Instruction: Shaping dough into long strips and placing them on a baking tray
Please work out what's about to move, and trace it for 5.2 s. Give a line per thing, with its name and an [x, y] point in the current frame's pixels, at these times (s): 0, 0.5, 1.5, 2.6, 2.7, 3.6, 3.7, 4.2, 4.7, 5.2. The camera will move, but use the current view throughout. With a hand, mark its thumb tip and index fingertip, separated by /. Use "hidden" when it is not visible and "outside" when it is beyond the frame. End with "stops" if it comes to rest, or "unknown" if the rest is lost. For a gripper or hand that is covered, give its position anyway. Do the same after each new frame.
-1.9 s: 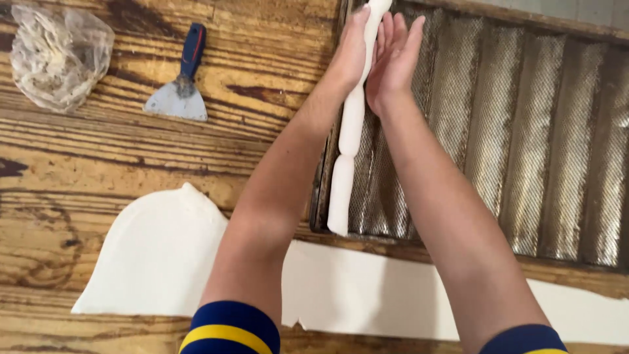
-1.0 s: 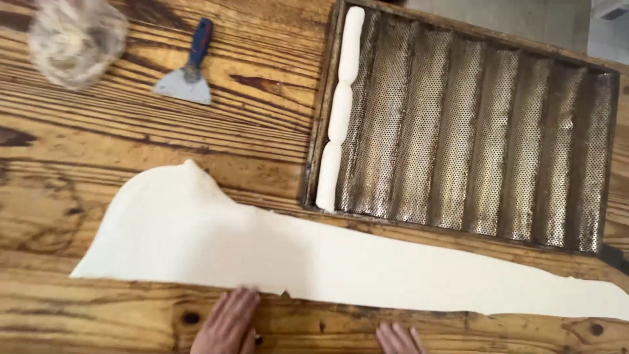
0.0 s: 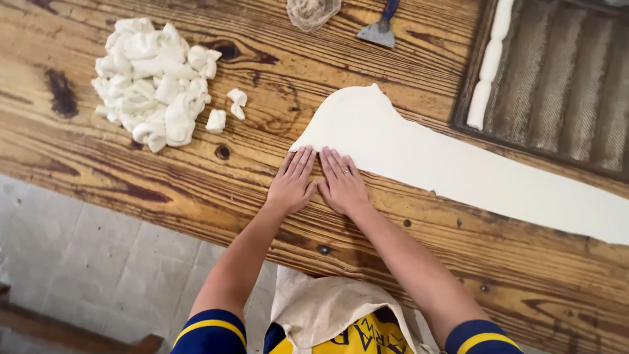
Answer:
long flat dough sheet: [491, 182] [496, 183] [492, 195] [466, 173] [468, 169] [483, 176] [484, 170] [478, 159] [488, 163] [499, 171]
left hand: [316, 183]/[315, 152] [321, 156]/[322, 128] [378, 166]/[387, 141] [445, 185]/[457, 161] [454, 196]/[468, 176] [479, 196]/[493, 171] [483, 194]/[498, 170] [492, 208]/[507, 183] [511, 201]/[513, 171] [556, 211]/[552, 182]
right hand: [317, 183]/[319, 154] [329, 138]/[343, 114] [431, 149]/[452, 131] [500, 165]/[537, 151] [483, 182]/[508, 164] [526, 193]/[543, 174] [536, 192]/[553, 174] [530, 228]/[555, 213] [570, 197]/[591, 179] [590, 201]/[602, 176]

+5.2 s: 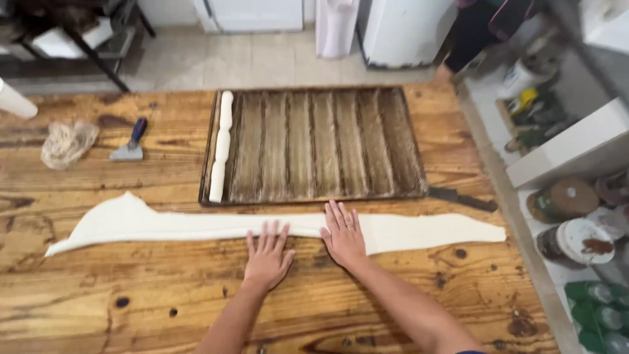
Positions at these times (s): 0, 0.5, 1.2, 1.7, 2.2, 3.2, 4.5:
long flat dough sheet: [280, 225] [284, 235] [253, 243] [249, 237] [248, 232] [253, 239] [270, 237]
left hand: [295, 251]/[291, 225] [329, 258]/[330, 231] [357, 252]/[358, 221] [353, 246]/[354, 221] [350, 248]/[349, 223] [366, 255]/[372, 227] [314, 243]/[317, 220]
right hand: [321, 231]/[326, 206] [338, 255]/[338, 229] [374, 245]/[380, 221] [378, 239]/[386, 217] [384, 239]/[393, 222] [384, 239]/[381, 216] [433, 214]/[428, 194]

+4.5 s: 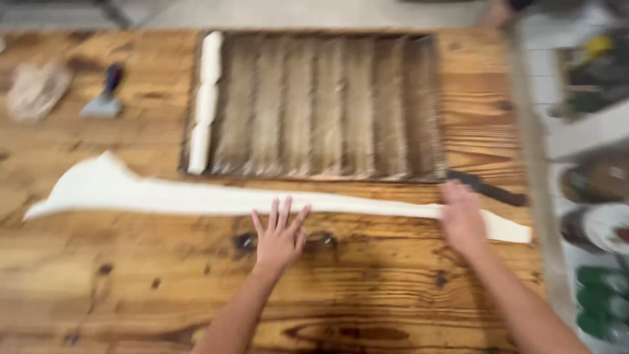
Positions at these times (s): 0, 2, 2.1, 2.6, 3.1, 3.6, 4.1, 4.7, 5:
long flat dough sheet: [270, 202] [289, 197] [291, 201] [243, 203] stops
black-handled knife: [486, 189] [380, 226] [329, 232] [25, 191] [31, 192] [153, 198] [308, 206] [499, 218] [477, 252]
left hand: [304, 233]/[309, 208] [94, 196]/[53, 194] [87, 197]/[51, 192] [61, 201]/[29, 197] [64, 201]/[33, 197] [76, 199]/[42, 190] [200, 221]/[187, 198] [417, 260]/[426, 234] [445, 235]/[437, 204]
right hand: [445, 209]/[443, 185] [363, 250]/[379, 237] [323, 244]/[333, 228] [71, 197]/[55, 191] [70, 191]/[55, 192] [191, 197]/[170, 197] [350, 202]/[321, 205] [531, 266]/[505, 228] [468, 279]/[481, 248]

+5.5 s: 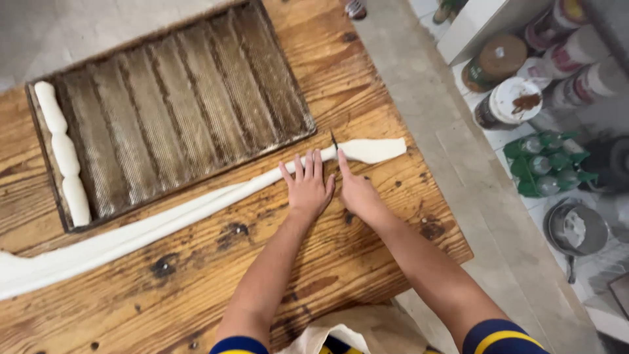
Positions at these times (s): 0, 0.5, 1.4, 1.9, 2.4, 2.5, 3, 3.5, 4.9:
black-handled knife: [336, 147] [376, 232] [414, 242] [378, 238] [336, 232] [328, 230] [316, 251] [377, 293] [282, 170]
small dough offcut: [374, 149] [376, 149] [341, 297] [244, 329] [175, 352] outside hidden hidden hidden
left hand: [334, 175]/[318, 150] [350, 161]/[349, 138] [349, 281]/[357, 268] unknown
right hand: [345, 190]/[338, 152] [378, 247]/[379, 216] [409, 253]/[421, 228] [375, 253]/[382, 221] [335, 247]/[336, 220] [329, 246]/[327, 221] [311, 267]/[313, 252] [368, 307]/[380, 285] [302, 175]/[291, 164]

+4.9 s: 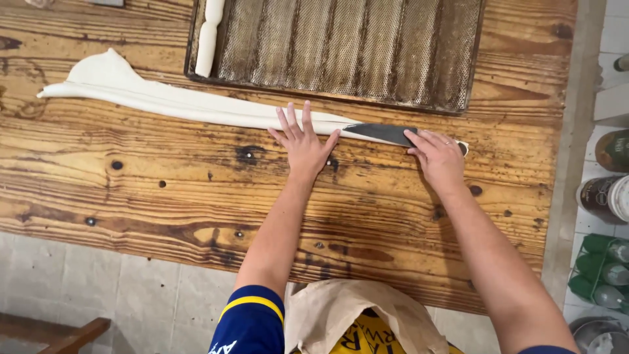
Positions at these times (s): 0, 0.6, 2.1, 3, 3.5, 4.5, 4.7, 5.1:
black-handled knife: [393, 134] [294, 166] [201, 121] [27, 129] [2, 141] [257, 210] stops
rolled dough strip: hidden hidden hidden hidden hidden [166, 113] [178, 112] [162, 133]
rolled dough offcut: hidden hidden [44, 96] [68, 97] outside outside stops
left hand: [341, 131]/[305, 102] [276, 193]/[280, 184] [157, 115]/[119, 81] [82, 116]/[78, 103] outside [110, 132]/[105, 105] [157, 123]/[153, 90] [134, 121]/[137, 114]
right hand: [409, 151]/[406, 134] [295, 180]/[304, 148] [229, 135]/[220, 118] [48, 147]/[57, 107] [27, 152]/[39, 118] [233, 167]/[238, 146] [222, 133]/[237, 111] [205, 142]/[214, 143]

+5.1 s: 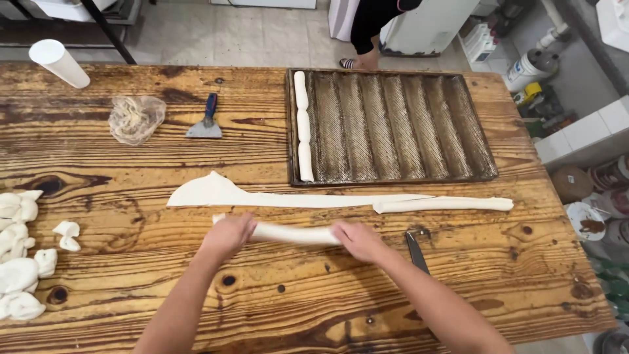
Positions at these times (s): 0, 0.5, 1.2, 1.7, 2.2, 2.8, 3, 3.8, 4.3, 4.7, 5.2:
rolled dough strip: [290, 235] [270, 279] [270, 258] [255, 275] [263, 299] [270, 289] [267, 307] [271, 272] [277, 299] [274, 274] [275, 296]
left hand: [254, 230]/[250, 224] [291, 296]/[282, 260] [249, 252]/[239, 223] [220, 271]/[207, 241] [202, 325]/[205, 294] [230, 329]/[222, 294] [240, 349]/[251, 323] [259, 237]/[265, 223] [270, 298]/[270, 275] [264, 250]/[261, 232] [268, 292]/[266, 268]
right hand: [335, 234]/[332, 236] [286, 293]/[290, 263] [306, 250]/[317, 224] [324, 265]/[328, 240] [345, 296]/[340, 270] [330, 314]/[332, 284] [318, 333]/[311, 309] [279, 231]/[275, 218] [290, 287]/[282, 271] [274, 243]/[270, 226] [293, 285]/[283, 270]

